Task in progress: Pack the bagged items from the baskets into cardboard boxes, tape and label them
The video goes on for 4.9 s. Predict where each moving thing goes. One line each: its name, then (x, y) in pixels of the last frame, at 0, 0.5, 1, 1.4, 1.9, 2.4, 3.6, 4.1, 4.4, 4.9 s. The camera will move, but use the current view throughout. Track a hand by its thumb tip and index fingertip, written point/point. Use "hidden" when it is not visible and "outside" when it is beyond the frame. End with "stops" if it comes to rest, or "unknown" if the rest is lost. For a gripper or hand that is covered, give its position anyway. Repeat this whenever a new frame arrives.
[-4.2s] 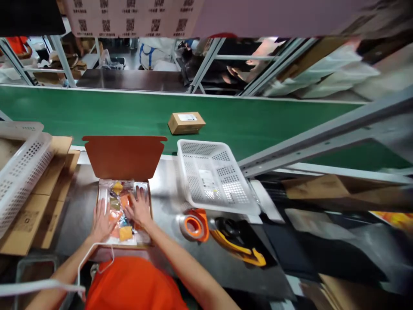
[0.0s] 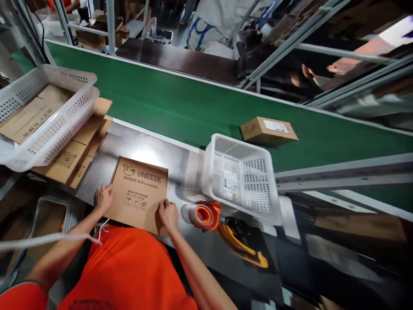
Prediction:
brown UNEEDE cardboard box: (137, 195) (136, 193) (135, 195) (142, 183) (148, 177) (150, 176) (149, 179) (154, 184) (152, 185) (151, 182)
left hand: (113, 190)/(114, 187) (112, 192)/(112, 189) (111, 197)/(112, 190) (113, 173)/(117, 168) (106, 155)/(107, 168) (100, 154)/(115, 153) (112, 168)/(107, 158) (109, 170)/(113, 158) (109, 171)/(112, 155) (109, 170)/(109, 153)
right hand: (162, 202)/(161, 203) (161, 206)/(166, 201) (159, 204)/(157, 207) (179, 191)/(174, 188) (183, 186)/(185, 180) (183, 182)/(189, 171) (204, 189)/(201, 182) (203, 194)/(195, 185) (202, 194)/(193, 181) (204, 198)/(196, 184)

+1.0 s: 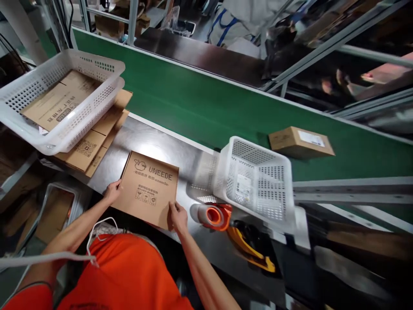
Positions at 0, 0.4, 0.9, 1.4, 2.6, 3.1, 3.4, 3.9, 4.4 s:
brown UNEEDE cardboard box: (147, 189) (158, 178) (166, 172) (168, 172) (170, 175) (176, 180) stops
left hand: (123, 189)/(124, 183) (130, 165)/(132, 161) (125, 147)/(124, 160) (119, 146)/(131, 146) (132, 160)/(126, 150) (129, 162)/(134, 150) (129, 163)/(133, 147) (129, 163)/(131, 145) (129, 163)/(134, 158)
right hand: (171, 201)/(167, 203) (198, 189)/(191, 186) (203, 185)/(204, 179) (205, 181)/(209, 170) (231, 190)/(225, 182) (230, 194)/(219, 185) (227, 195)/(216, 180) (229, 198)/(221, 183) (218, 206)/(228, 186)

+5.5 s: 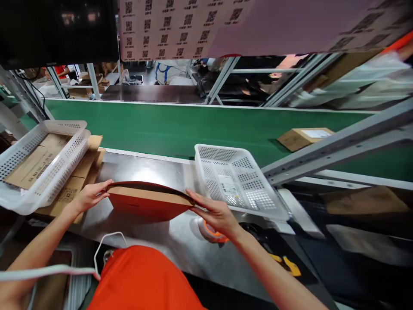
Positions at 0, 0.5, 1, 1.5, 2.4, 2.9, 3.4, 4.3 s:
left hand: (108, 194)/(114, 182) (102, 194)/(112, 181) (102, 197)/(112, 189) (104, 198)/(112, 189) (102, 211)/(109, 199) (105, 203)/(112, 195) (105, 200)/(113, 196) (122, 203)/(135, 193)

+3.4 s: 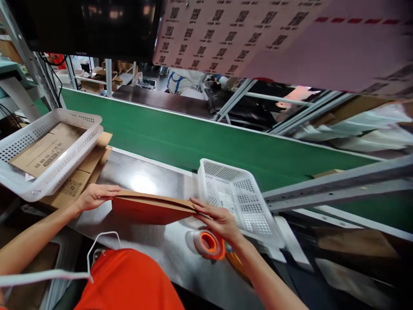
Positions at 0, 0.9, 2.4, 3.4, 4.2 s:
brown UNEEDE cardboard box: (154, 208) (155, 209) (150, 204) (139, 233) (142, 213)
left hand: (111, 198)/(120, 196) (126, 204)/(142, 197) (133, 196)/(133, 184) unknown

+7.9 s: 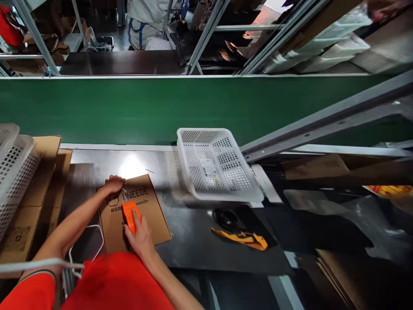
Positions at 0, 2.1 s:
brown UNEEDE cardboard box: (135, 214) (96, 192)
orange tape dispenser: (131, 215) (93, 174)
left hand: (125, 181)/(122, 182) (88, 187)/(95, 175)
right hand: (128, 225)/(132, 210) (95, 186)/(95, 170)

